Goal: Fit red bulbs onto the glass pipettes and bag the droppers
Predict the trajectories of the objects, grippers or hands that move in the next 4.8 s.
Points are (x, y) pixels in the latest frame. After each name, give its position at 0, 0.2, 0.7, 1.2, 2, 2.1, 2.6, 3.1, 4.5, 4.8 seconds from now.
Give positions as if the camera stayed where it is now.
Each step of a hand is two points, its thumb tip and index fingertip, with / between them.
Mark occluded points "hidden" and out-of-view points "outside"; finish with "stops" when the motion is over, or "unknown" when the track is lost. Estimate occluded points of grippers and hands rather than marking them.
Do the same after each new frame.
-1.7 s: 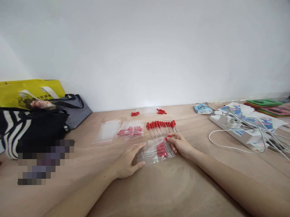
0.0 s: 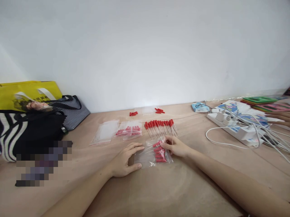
clear zip bag of droppers: (154, 154) (159, 140) (187, 124) (183, 126) stops
clear zip bag: (106, 132) (106, 132) (104, 132) (112, 138) (133, 153) (140, 156) (147, 154) (150, 151) stops
glass dropper with red bulb: (152, 147) (160, 135) hidden hidden hidden hidden hidden hidden hidden hidden
glass dropper with red bulb: (174, 126) (174, 126) (174, 126) (174, 126) (173, 125) (172, 123) (169, 136) (161, 141) (152, 156) (152, 155)
left hand: (141, 165)/(146, 149) (136, 150)/(138, 141) (110, 139)/(104, 140) unknown
right hand: (160, 144)/(164, 145) (169, 132)/(169, 133) (191, 123)/(188, 121) (183, 129)/(191, 123) (172, 123)/(172, 121) (172, 122)/(171, 117) (170, 131)/(172, 126) (166, 135)/(167, 133) (170, 133)/(170, 134) (173, 121)/(173, 122)

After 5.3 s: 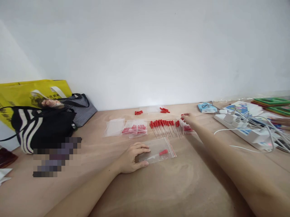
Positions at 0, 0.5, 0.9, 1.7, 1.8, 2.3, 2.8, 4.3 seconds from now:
glass dropper with red bulb: (183, 124) (177, 135) (165, 143) (158, 152) stops
glass dropper with red bulb: hidden hidden (179, 127) (179, 127) (179, 127) (183, 130) (179, 136) (156, 151)
right hand: (182, 117)/(182, 116) (183, 126)/(185, 126) (171, 137)/(174, 136) (179, 125)/(177, 126) (179, 123)/(178, 122) (181, 120)/(180, 119) (182, 123)/(180, 126) (177, 126)/(176, 126)

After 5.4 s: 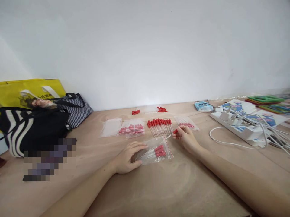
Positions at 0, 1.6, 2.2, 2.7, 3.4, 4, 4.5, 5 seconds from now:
glass dropper with red bulb: (171, 135) (153, 148) (154, 149) hidden hidden hidden hidden hidden
glass dropper with red bulb: (171, 125) (171, 124) (175, 132) (160, 142) (154, 145) hidden hidden hidden
right hand: (176, 126)/(179, 129) (168, 122)/(168, 122) (177, 127)/(181, 125) (165, 136)/(166, 135) (159, 138)/(160, 140) (163, 140)/(171, 147) (159, 143)/(163, 146) (161, 140)/(165, 142)

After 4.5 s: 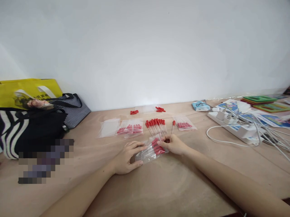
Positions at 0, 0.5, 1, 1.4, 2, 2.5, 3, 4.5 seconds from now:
clear zip bag: (152, 149) (153, 148) (181, 123) (175, 123) (177, 123) stops
clear zip bag: (110, 127) (110, 127) (110, 127) (110, 125) (150, 151) stops
glass dropper with red bulb: (173, 126) (173, 126) (173, 126) (173, 126) (172, 130) (172, 132) hidden (166, 135)
left hand: (142, 163)/(149, 149) (141, 158)/(145, 145) (108, 134)/(106, 132) (100, 129)/(102, 126) (137, 152)/(144, 145) unknown
right hand: (157, 143)/(162, 146) (159, 139)/(163, 142) (181, 117)/(183, 121) (176, 125)/(178, 126) (172, 133)/(170, 134) (171, 132)/(174, 133) (177, 133)/(177, 136) (166, 133)/(165, 136)

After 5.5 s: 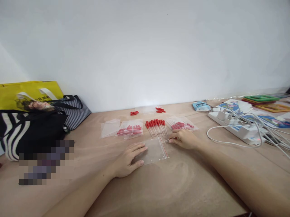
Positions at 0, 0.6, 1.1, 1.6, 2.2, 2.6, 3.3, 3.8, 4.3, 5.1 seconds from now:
glass dropper with red bulb: (167, 141) (163, 146) (162, 146) (171, 139) (155, 150) (154, 153) (157, 160) (156, 155) stops
glass dropper with red bulb: hidden hidden hidden hidden (165, 127) (165, 127) (165, 127) (166, 127) (169, 123) (163, 140)
right hand: (170, 141)/(170, 142) (169, 147)/(164, 146) (165, 146)/(165, 145) (176, 138)/(175, 137) (159, 149)/(160, 149) (161, 155)/(159, 151) (171, 155)/(170, 154) (164, 126)/(163, 123) (167, 122)/(168, 115) (167, 135)/(169, 134)

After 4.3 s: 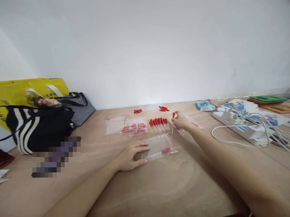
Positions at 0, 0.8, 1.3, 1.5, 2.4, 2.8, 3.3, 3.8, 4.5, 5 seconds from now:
glass dropper with red bulb: (173, 122) (168, 138) (159, 148) (158, 148) (157, 148) (157, 148) (158, 147) (158, 148) (158, 147) (159, 150)
glass dropper with red bulb: (168, 125) (168, 125) (168, 125) (168, 125) (170, 121) (180, 129) (169, 135) (178, 132) (158, 144) (159, 147)
right hand: (170, 120)/(172, 114) (172, 133)/(173, 132) (167, 143)/(170, 150) (168, 144)/(169, 146) (168, 117)/(167, 116) (181, 124)/(185, 121) (174, 130)/(177, 128) (182, 126)/(185, 125) (165, 139)/(166, 140) (170, 130)/(169, 130)

